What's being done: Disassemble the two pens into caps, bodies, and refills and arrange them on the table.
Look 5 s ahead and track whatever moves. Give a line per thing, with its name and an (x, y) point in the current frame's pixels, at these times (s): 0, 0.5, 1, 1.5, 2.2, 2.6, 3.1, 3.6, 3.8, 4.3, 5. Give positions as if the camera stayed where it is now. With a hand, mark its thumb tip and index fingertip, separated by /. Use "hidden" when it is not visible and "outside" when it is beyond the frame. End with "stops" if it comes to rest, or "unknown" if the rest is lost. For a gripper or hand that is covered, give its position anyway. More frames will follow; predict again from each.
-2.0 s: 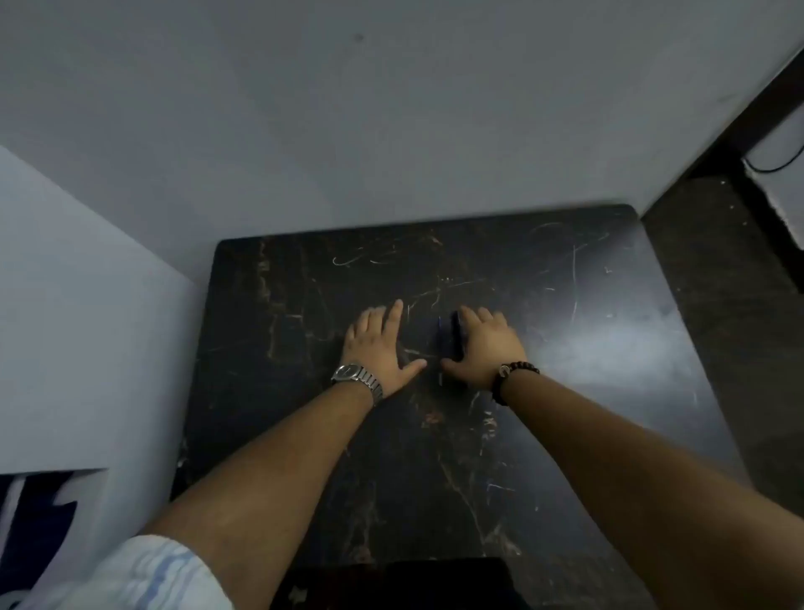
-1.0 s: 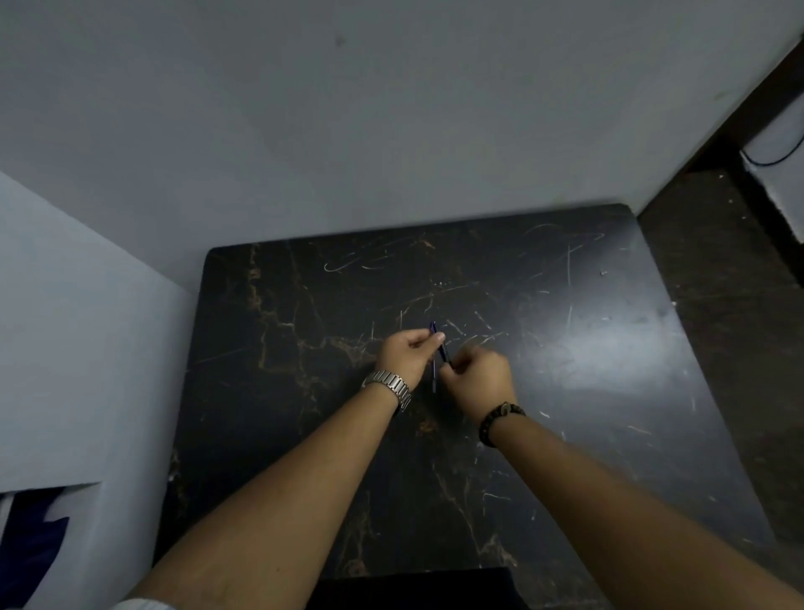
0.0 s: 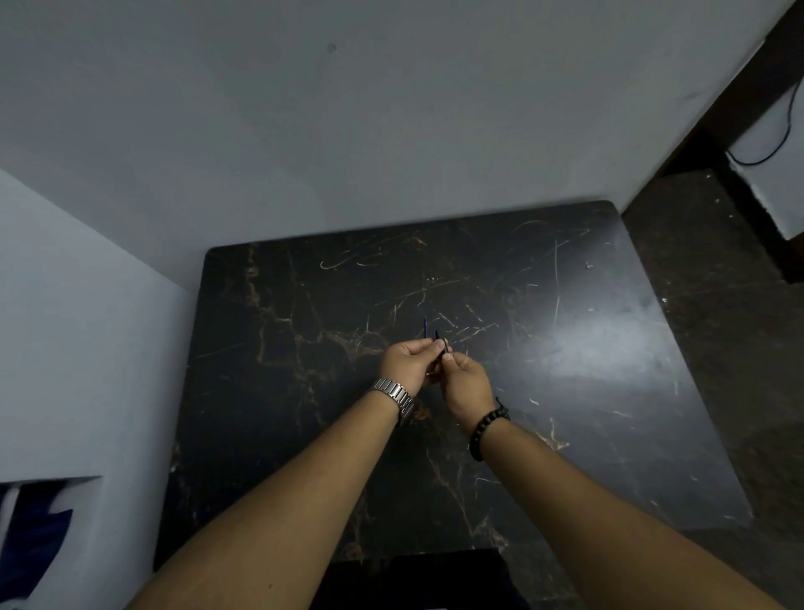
black pen barrel: (454, 413) (454, 421) (454, 428) (456, 419) (438, 421) stops
dark blue pen cap: (438, 343) (430, 331) (396, 358) (394, 351) stops
blue-tipped pen grip section: hidden (438, 353) (440, 377) (443, 369) (430, 371) (431, 364) (429, 360) (428, 359) (431, 360) (431, 365) (426, 357)
left hand: (442, 349)/(450, 349) (430, 335)/(437, 336) (399, 353)/(396, 359) (395, 337)/(392, 351) (432, 369)/(439, 364) (435, 357)/(437, 354) (439, 364)/(427, 355) (438, 360)/(429, 351) (426, 359)/(439, 355) (424, 359)/(436, 354) (427, 363)/(428, 357)
right hand: (445, 355)/(429, 363) (441, 357)/(429, 381) (444, 401)/(429, 395) (448, 390)/(438, 383) (434, 399)/(429, 396) (430, 395)/(427, 390) (426, 389)/(429, 385) (424, 388)/(428, 382) (427, 389)/(431, 385) (426, 394)/(431, 391) (425, 396)/(431, 391)

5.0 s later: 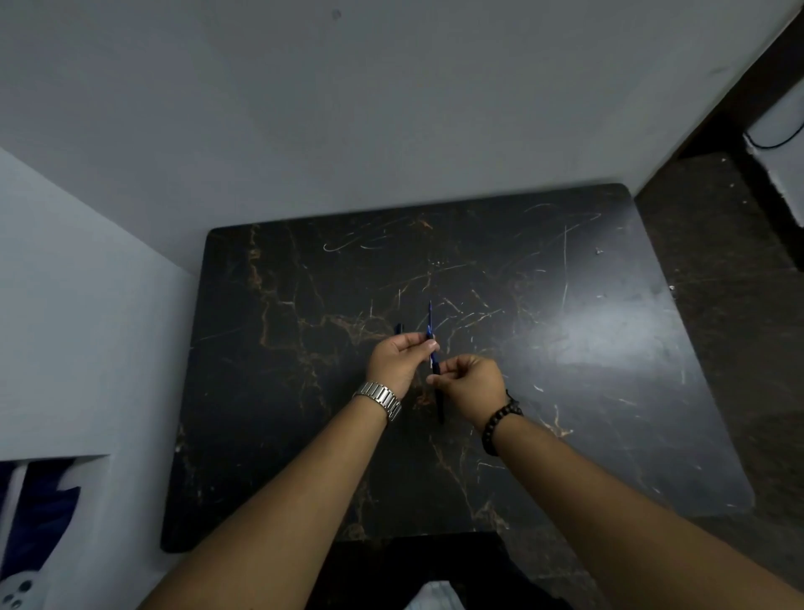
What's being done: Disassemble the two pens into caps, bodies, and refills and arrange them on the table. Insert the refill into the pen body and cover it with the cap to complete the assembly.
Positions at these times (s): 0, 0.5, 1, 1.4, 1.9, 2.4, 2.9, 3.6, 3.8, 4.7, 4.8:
black pen barrel: (440, 401) (437, 408) (449, 409) (447, 404) (443, 416) (441, 427) (441, 417) (438, 388) (430, 387) (408, 388) (411, 385)
blue-tipped pen grip section: (431, 342) (395, 328) (398, 370) stops
blue ink refill: (430, 317) (430, 317) (430, 317) (430, 317) (430, 317) (430, 317) (430, 317) (430, 317) (430, 317) (415, 309) (422, 306)
blue ink refill: hidden (425, 369) (439, 369) (439, 361) (435, 370) (384, 333) (382, 363) (381, 355) stops
left hand: (432, 348)/(433, 343) (398, 331)/(393, 329) (409, 373)/(397, 372) (430, 362)/(433, 363) (438, 376)/(434, 377) (383, 321)/(382, 329) (387, 347)/(380, 351) (440, 417)/(435, 407) (433, 407)/(431, 401) (414, 404)/(408, 397) (415, 402)/(409, 395)
right hand: (429, 382)/(436, 376) (425, 401)/(431, 394) (438, 401)/(446, 395) (437, 390)/(443, 385) (432, 397)/(436, 392) (432, 430)/(438, 424) (433, 418)/(438, 412) (429, 382)/(438, 377) (420, 383)/(430, 378) (426, 323)/(435, 326) (427, 325)/(436, 321)

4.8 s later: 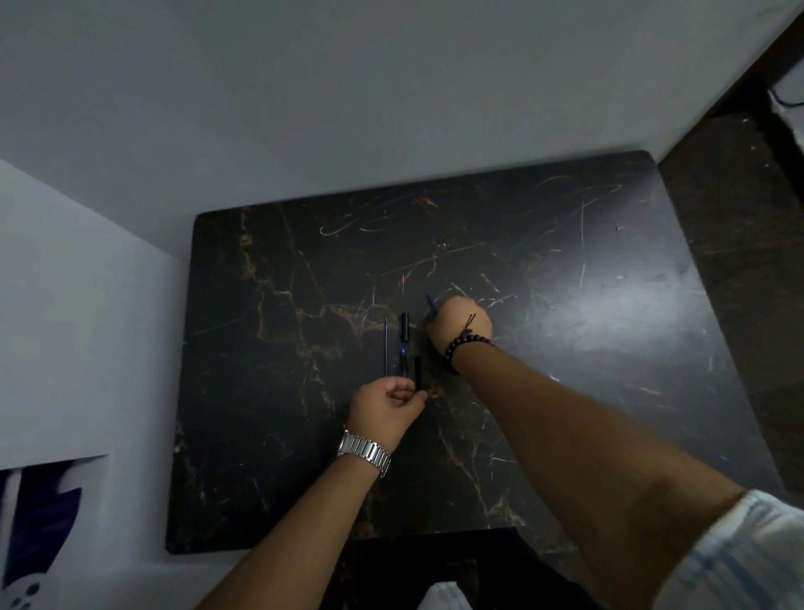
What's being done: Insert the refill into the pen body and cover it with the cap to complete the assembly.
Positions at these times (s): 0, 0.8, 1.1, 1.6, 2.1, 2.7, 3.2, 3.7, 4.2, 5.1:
black pen barrel: (418, 380) (424, 365) (422, 373) (417, 379) (390, 385) (392, 379) (402, 378) (408, 380) (421, 371) (431, 364)
blue-tipped pen grip section: (403, 360) (403, 360) (403, 360) (403, 360) (413, 336) (426, 308) (426, 310) (423, 325) (427, 332) (436, 325)
blue ink refill: (432, 304) (454, 303) (443, 309) (425, 344) (393, 356) (394, 345) (407, 342) (417, 349) hidden hidden
left hand: (424, 397)/(417, 390) (424, 383)/(416, 368) (425, 390)/(418, 376) (423, 389)/(418, 373) (395, 405)/(392, 393) (395, 397)/(389, 382) (402, 396)/(396, 379) (408, 395)/(403, 378) (422, 387)/(414, 370) (431, 384)/(424, 368)
right hand: (434, 313)/(443, 308) (453, 307)/(449, 300) (443, 317)/(438, 312) (421, 356)/(418, 351) (401, 352)/(416, 359) (418, 322)/(421, 320) (423, 325)/(418, 323) (424, 337)/(425, 337) (422, 342)/(431, 342) (436, 327)/(427, 309)

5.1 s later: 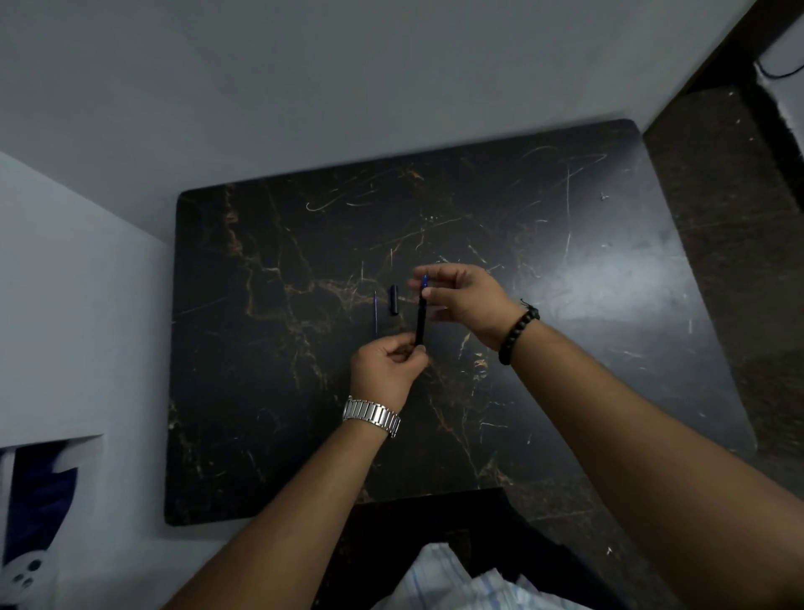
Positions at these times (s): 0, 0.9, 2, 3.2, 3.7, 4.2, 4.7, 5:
black pen barrel: (420, 333) (421, 335) (425, 341) (425, 340) (385, 355) (405, 348) (412, 345) (416, 349)
dark blue pen cap: (393, 299) (393, 299) (393, 299) (393, 299) (404, 292) (417, 284) (422, 289) (421, 303)
blue-tipped pen grip section: (423, 293) (421, 295) (426, 301) (425, 301) (383, 318) (406, 310) (418, 312) hidden
left hand: (420, 352)/(413, 338) (424, 354)/(416, 341) (427, 360)/(419, 347) (428, 359)/(425, 348) (393, 372)/(385, 362) (407, 366)/(405, 354) (414, 365)/(409, 352) (417, 366)/(417, 354)
right hand: (424, 295)/(414, 277) (425, 299)/(410, 288) (425, 312)/(422, 301) (422, 297)/(416, 302) (384, 294)/(398, 283) (425, 274)/(424, 275) (421, 284)/(419, 281) (421, 298)/(411, 291)

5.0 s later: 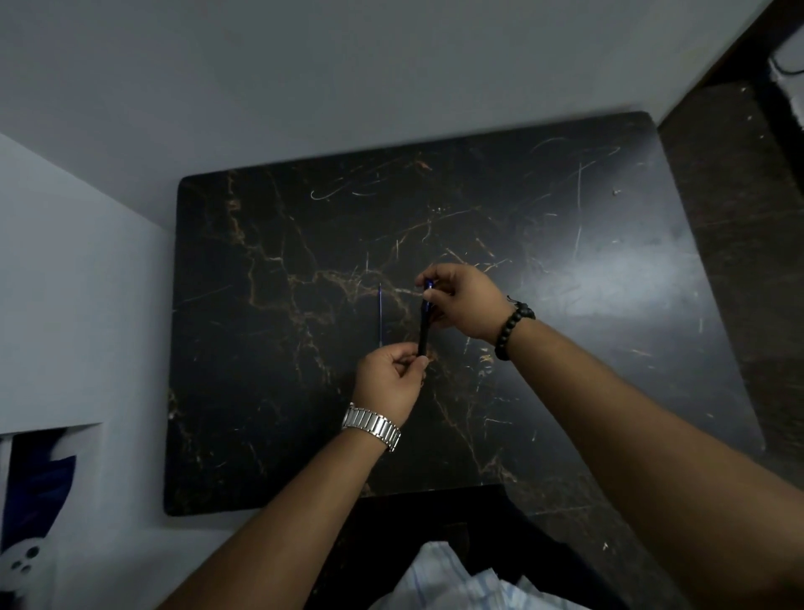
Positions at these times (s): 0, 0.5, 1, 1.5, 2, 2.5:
black pen barrel: (422, 343) (434, 342) (438, 325) (443, 334) (454, 315) (455, 314)
dark blue pen cap: (428, 297) (437, 297) (445, 268) (446, 279) (449, 264) (448, 264)
blue ink refill: (379, 317) (379, 317) (379, 317) (388, 308) (424, 290) (433, 282)
left hand: (422, 361)/(423, 348) (432, 360)/(430, 349) (405, 316)/(403, 320) (391, 312)/(383, 320) (424, 281)/(411, 299) (430, 282)/(420, 292)
right hand: (429, 292)/(418, 284) (440, 295)/(430, 290) (436, 306)/(440, 304) (439, 314)/(443, 312) (447, 292)/(454, 290) (447, 286)/(460, 284)

